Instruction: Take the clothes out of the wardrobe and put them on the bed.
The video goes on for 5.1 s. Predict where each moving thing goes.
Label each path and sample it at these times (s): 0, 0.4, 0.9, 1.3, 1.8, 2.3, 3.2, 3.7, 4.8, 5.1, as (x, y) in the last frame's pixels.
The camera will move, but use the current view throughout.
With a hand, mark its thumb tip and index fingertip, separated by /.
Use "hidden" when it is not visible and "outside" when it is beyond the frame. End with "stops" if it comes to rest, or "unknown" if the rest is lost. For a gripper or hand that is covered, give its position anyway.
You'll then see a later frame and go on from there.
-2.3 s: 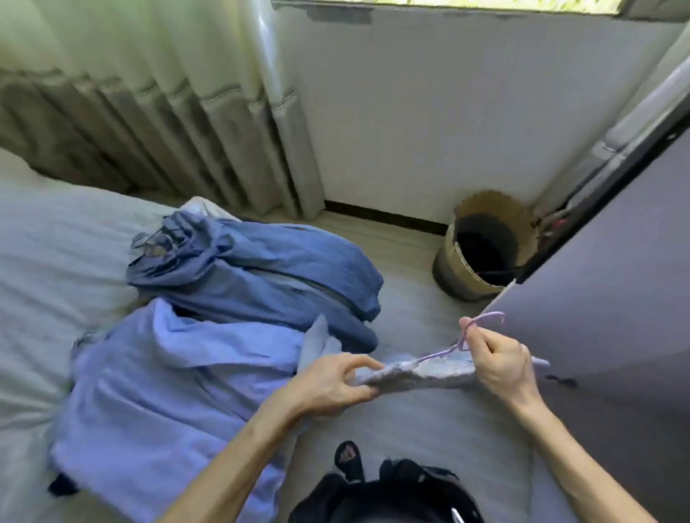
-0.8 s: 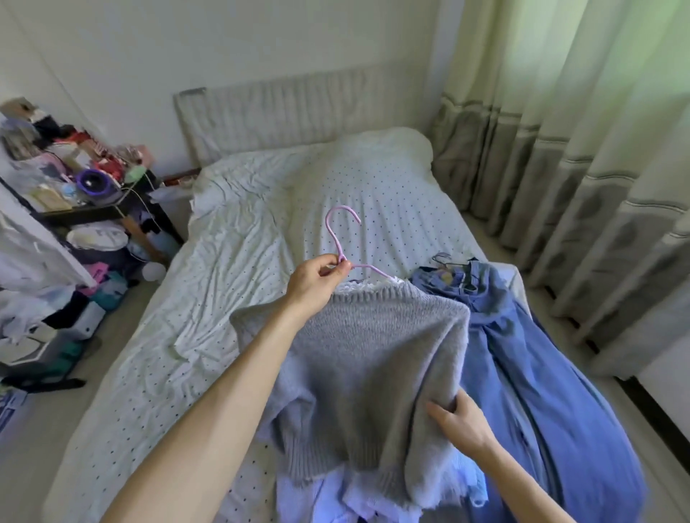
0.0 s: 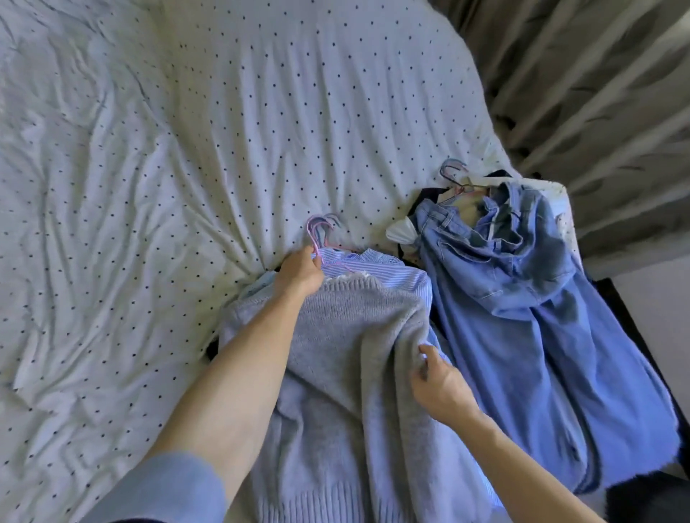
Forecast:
gray knit sweater on pink hanger: (340, 399) (332, 387) (327, 378) (331, 362) (356, 368) stops
left hand: (318, 255)/(314, 254) (343, 326)/(331, 290) (306, 273)/(302, 269) (326, 271)/(314, 248) (371, 421)/(354, 386) outside unknown
right hand: (416, 369)/(419, 349) (417, 384)/(413, 342) (417, 376)/(410, 328) (414, 355)/(424, 317) (459, 456)/(453, 427) outside unknown

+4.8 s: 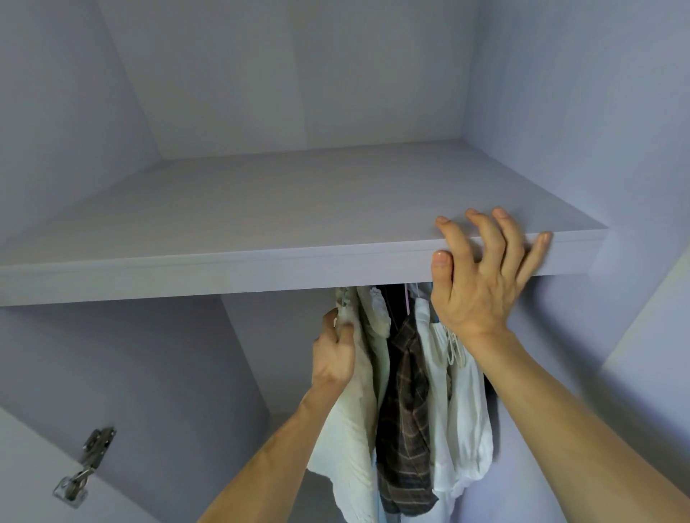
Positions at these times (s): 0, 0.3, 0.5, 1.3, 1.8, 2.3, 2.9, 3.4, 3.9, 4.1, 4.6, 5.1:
cream ruffled skirt on mint hanger: (350, 415) (336, 408) (337, 411) outside hidden hidden hidden hidden hidden hidden hidden hidden
left hand: (341, 326)/(338, 309) (322, 311)/(319, 296) (316, 329)/(313, 312) outside unknown
right hand: (445, 245)/(448, 216) (447, 243)/(449, 218) (442, 256)/(456, 217) outside unknown

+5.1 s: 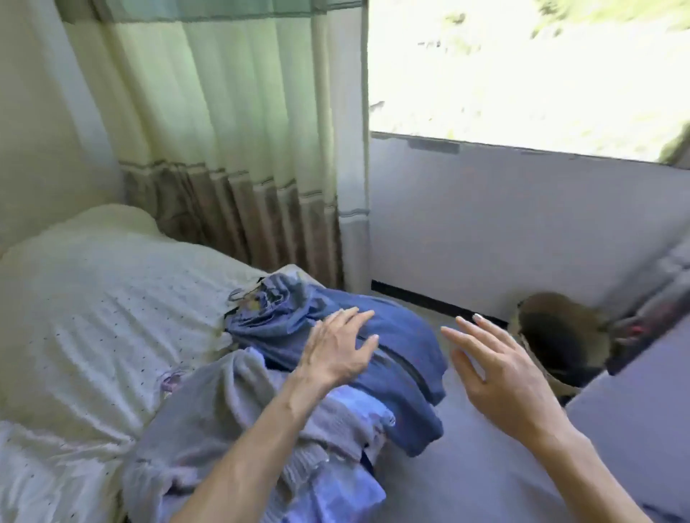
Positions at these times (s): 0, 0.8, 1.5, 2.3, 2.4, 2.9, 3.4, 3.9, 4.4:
light blue dress on purple hanger: hidden outside outside outside outside outside outside outside (564, 464)
left hand: (376, 335)/(371, 308) outside unknown
right hand: (456, 357)/(446, 334) outside unknown

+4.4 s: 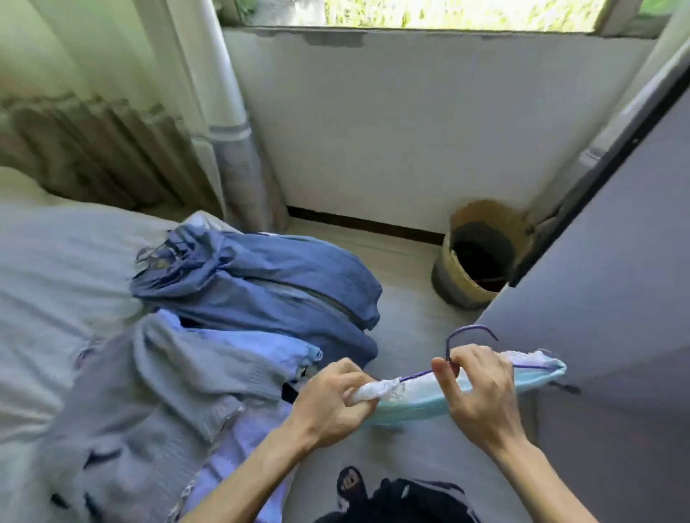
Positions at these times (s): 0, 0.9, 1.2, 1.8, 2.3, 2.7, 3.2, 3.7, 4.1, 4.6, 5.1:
light blue dress on purple hanger: (426, 397) outside outside outside outside outside stops
left hand: (376, 394)/(376, 392) outside unknown
right hand: (442, 354)/(453, 375) outside outside outside outside outside outside (118, 420)/(114, 394) (522, 383)/(521, 341) outside unknown

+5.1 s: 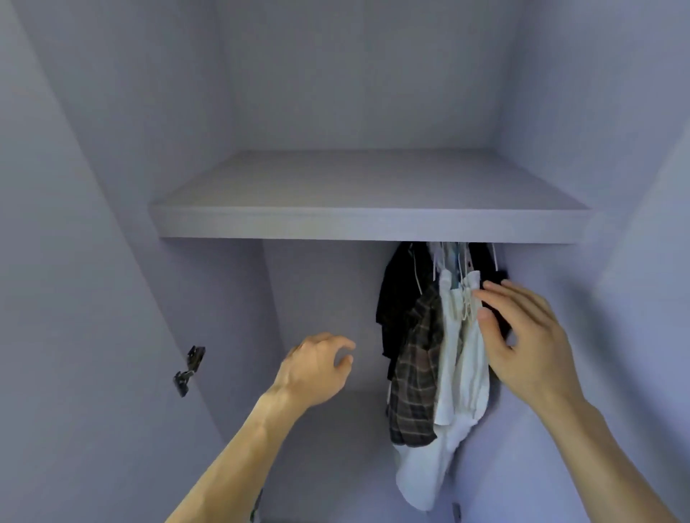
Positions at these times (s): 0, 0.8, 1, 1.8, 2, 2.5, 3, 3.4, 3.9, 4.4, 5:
dark plaid pleated skirt on pink hanger: (413, 356) (433, 353) (428, 353) (415, 348) (420, 346) (393, 388) outside outside hidden hidden hidden
left hand: (348, 354)/(353, 341) (443, 305)/(424, 290) (427, 303)/(418, 296) (417, 279)/(412, 256) (415, 273)/(409, 250) (364, 377)/(370, 350) outside outside unknown
right hand: (488, 308)/(479, 291) (494, 217)/(493, 196) (493, 217)/(493, 196) (496, 216)/(494, 198) (494, 217)/(493, 198) (416, 297)/(434, 269) outside outside unknown

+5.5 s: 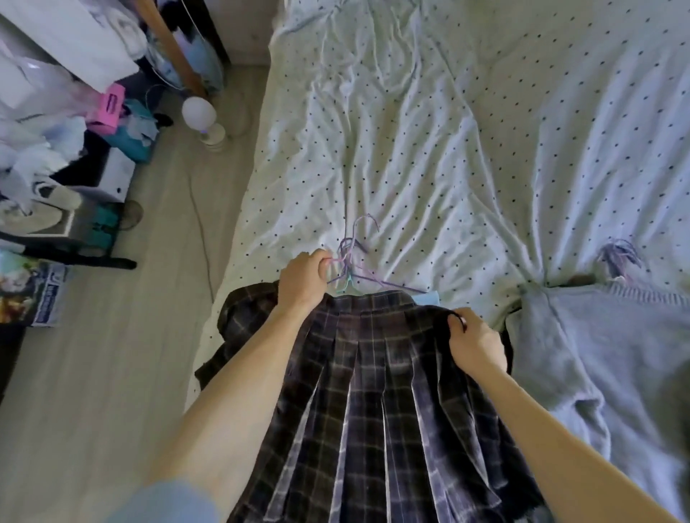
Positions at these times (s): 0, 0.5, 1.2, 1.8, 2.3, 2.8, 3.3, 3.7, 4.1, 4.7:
dark plaid pleated skirt on pink hanger: (367, 415) (359, 409) (373, 468) (373, 468) hidden hidden hidden hidden hidden hidden
left hand: (323, 260)/(327, 259) (324, 270)/(324, 271) (475, 494)/(474, 438) outside unknown
right hand: (455, 315)/(449, 313) (424, 390)/(441, 355) outside unknown

